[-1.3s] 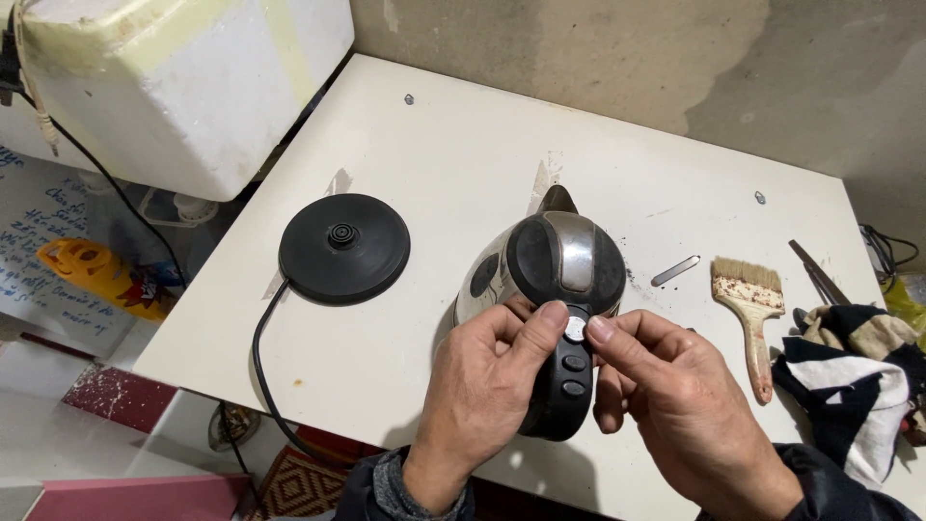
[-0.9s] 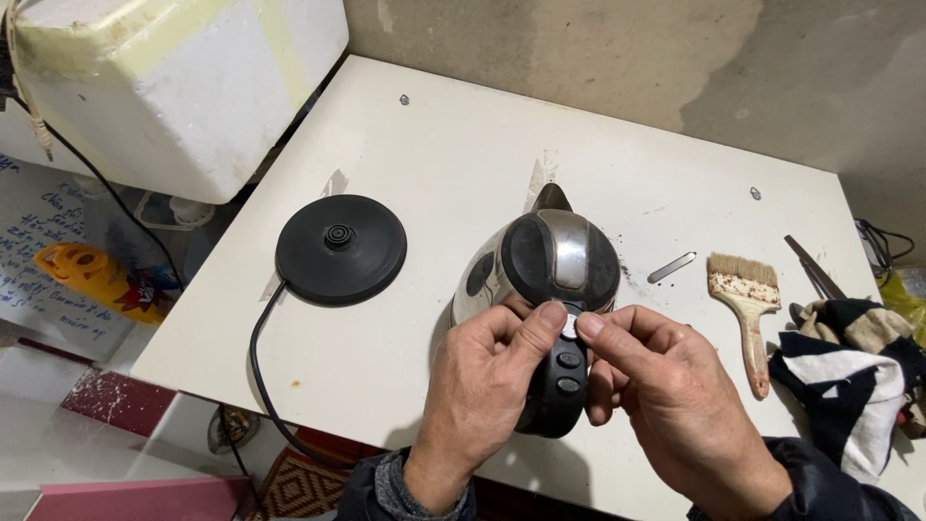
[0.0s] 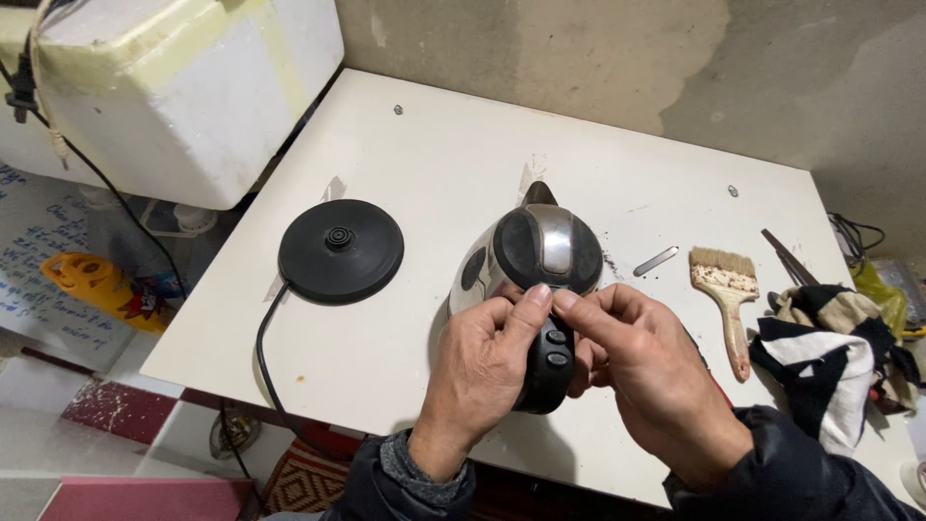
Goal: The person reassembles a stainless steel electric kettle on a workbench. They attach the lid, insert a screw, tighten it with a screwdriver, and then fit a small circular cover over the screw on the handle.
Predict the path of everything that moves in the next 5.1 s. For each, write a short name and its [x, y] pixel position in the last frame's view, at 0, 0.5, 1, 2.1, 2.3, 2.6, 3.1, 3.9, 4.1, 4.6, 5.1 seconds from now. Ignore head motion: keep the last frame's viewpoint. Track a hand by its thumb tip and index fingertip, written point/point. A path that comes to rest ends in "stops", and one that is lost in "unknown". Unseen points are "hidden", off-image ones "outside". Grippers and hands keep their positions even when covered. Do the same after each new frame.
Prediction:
stainless steel electric kettle: [531, 282] [531, 291] [534, 295] [555, 280] stops
small round silver screw cover: [549, 311] [555, 318] hidden [587, 301] stops
left hand: [545, 291]/[515, 359] [540, 292]/[520, 367] [549, 301]/[519, 363] [568, 340]/[539, 349] [569, 337]/[540, 347] [564, 312]/[537, 341] [551, 312]/[543, 337] [551, 306]/[538, 328] [553, 327]/[535, 334] [555, 302]/[537, 319] [572, 313]/[552, 315]
right hand: [559, 292]/[584, 325] [560, 303]/[583, 326] [562, 309]/[587, 335] [591, 326]/[572, 328] [587, 323]/[568, 345] [590, 325]/[560, 343] [604, 329]/[564, 348] [599, 345]/[574, 367] [596, 347]/[577, 373] [592, 356]/[574, 381] [588, 368]/[561, 377]

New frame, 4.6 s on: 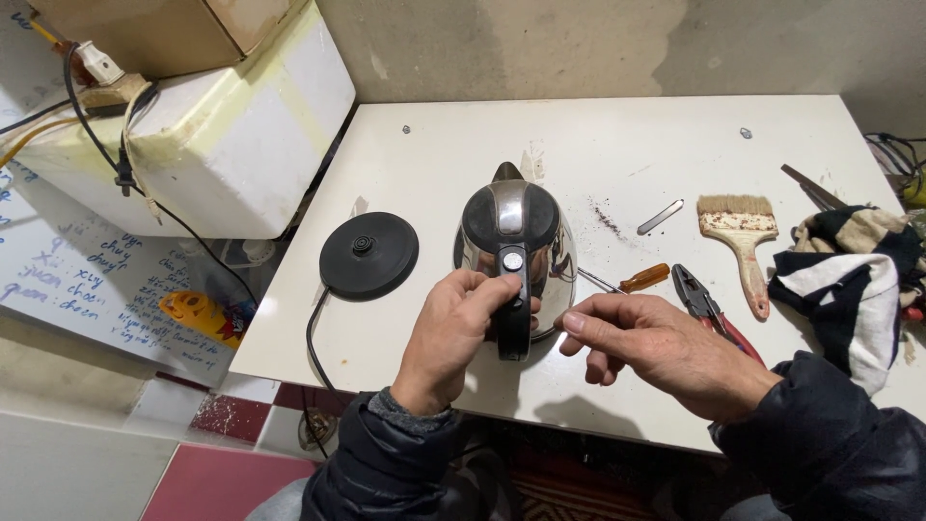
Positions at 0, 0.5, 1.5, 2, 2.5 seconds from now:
right hand: [567, 319]/[559, 346] [561, 330]/[549, 345] [554, 346]/[546, 356] [553, 348]/[547, 357] [554, 354]/[550, 363]

